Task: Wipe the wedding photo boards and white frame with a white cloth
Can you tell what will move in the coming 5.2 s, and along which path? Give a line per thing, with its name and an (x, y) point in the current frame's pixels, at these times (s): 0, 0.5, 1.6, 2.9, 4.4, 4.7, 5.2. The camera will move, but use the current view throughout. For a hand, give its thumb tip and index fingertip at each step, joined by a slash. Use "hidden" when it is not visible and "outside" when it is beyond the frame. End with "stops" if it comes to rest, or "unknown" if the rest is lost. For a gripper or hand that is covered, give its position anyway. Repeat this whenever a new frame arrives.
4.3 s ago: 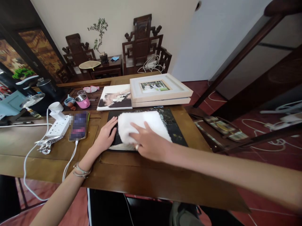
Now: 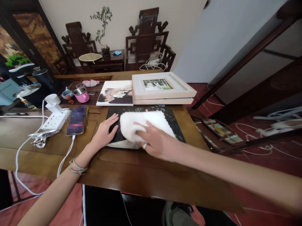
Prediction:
fluffy white cloth: (145, 127) (144, 142) (143, 120) (170, 124) (153, 128) (152, 113) (145, 127)
right hand: (140, 142)/(132, 138) (139, 162)/(127, 154) (131, 115)/(131, 120) (167, 134)/(159, 134) (151, 144)/(141, 142) (142, 124)/(137, 121) (141, 143)/(131, 138)

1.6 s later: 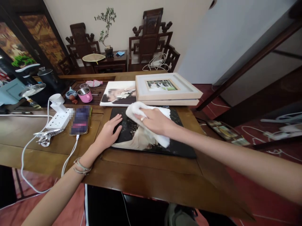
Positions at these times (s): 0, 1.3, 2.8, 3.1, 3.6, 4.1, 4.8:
fluffy white cloth: (148, 121) (175, 126) (158, 129) (157, 114) (150, 128) (137, 134) (136, 114)
left hand: (123, 126)/(125, 118) (123, 125)/(125, 118) (123, 126)/(124, 119) (123, 126)/(124, 118) (123, 126)/(125, 118) (114, 119)/(119, 109) (122, 126)/(126, 120)
right hand: (136, 115)/(136, 121) (172, 135)/(163, 135) (156, 145)/(145, 143) (147, 124)/(141, 122) (146, 144)/(136, 139) (135, 157)/(123, 155) (123, 112)/(121, 116)

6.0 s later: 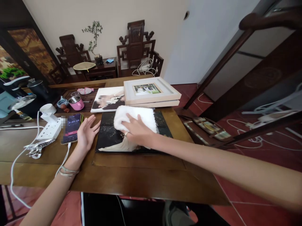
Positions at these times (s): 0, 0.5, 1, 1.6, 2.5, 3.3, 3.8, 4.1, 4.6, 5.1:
fluffy white cloth: (136, 120) (122, 134) (273, 35) (179, 149) (181, 119) (164, 129) (162, 128) (161, 130) (169, 138) (157, 117)
dark wedding photo board with white back and stand: (134, 131) (136, 134) (166, 76) (147, 110) (135, 137) (135, 134) stops
left hand: (87, 118)/(95, 115) (80, 118)/(91, 114) (113, 135)/(118, 132) (98, 120)/(101, 118) (103, 123)/(103, 123) (110, 132)/(103, 126) (110, 130)/(105, 122) (114, 134)/(113, 123) (111, 131)/(111, 122) (110, 130)/(111, 122)
right hand: (123, 132)/(120, 129) (114, 153)/(111, 152) (181, 67)/(188, 53) (168, 117)/(171, 101) (179, 130)/(190, 142) (165, 142)/(161, 148) (162, 140)/(157, 146) (168, 144)/(153, 145) (178, 155)/(157, 156) (164, 129)/(148, 130)

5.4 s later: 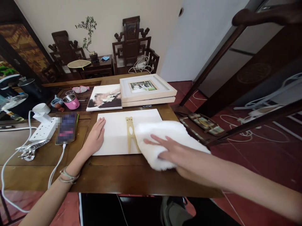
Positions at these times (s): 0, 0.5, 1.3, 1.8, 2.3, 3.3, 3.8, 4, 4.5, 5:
fluffy white cloth: (166, 143) (155, 113) (153, 115) (148, 143) (138, 136) (131, 144) (131, 149) (133, 149) (120, 132) (129, 120)
left hand: (104, 128)/(107, 120) (105, 129)/(108, 120) (105, 129)/(108, 120) (105, 129)/(108, 120) (105, 131)/(108, 120) (106, 132)/(108, 120) (105, 131)/(108, 121) (106, 131)/(108, 121) (95, 123)/(100, 115) (107, 129)/(111, 122)
right hand: (179, 162)/(159, 164) (162, 123)/(150, 127) (156, 127)/(141, 125) (155, 163)/(137, 163) (137, 158)/(125, 153) (127, 163)/(117, 158) (123, 170)/(115, 163) (124, 169)/(115, 163) (116, 154)/(107, 151) (126, 126)/(119, 128)

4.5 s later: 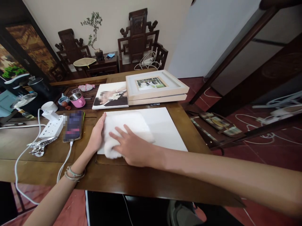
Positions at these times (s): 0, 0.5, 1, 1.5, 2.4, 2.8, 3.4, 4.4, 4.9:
fluffy white cloth: (126, 131) (137, 119) (125, 113) (178, 140) (180, 144) (162, 111) (186, 157) (181, 150) (169, 123)
left hand: (102, 121)/(107, 113) (113, 127)/(117, 120) (114, 129)/(116, 121) stops
right hand: (123, 154)/(114, 150) (134, 125)/(126, 127) (122, 114)/(118, 116) (180, 160)/(164, 160) (190, 164)/(172, 168) (165, 119)/(158, 123) (201, 186)/(177, 185) (194, 173)/(173, 174) (176, 136)/(159, 137)

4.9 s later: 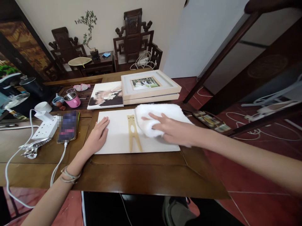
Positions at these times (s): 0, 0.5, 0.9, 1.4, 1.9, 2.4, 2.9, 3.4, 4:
fluffy white cloth: (161, 122) (163, 131) (147, 126) (145, 125) (152, 156) (134, 119) (134, 131) (134, 151) (119, 127)
right hand: (168, 134)/(152, 135) (166, 141)/(152, 140) (143, 144)/(130, 140) (145, 139)/(131, 137) (148, 180)/(132, 173) (129, 133)/(120, 129) (129, 145)/(119, 142) (130, 174)/(119, 168) (115, 143)/(107, 140)

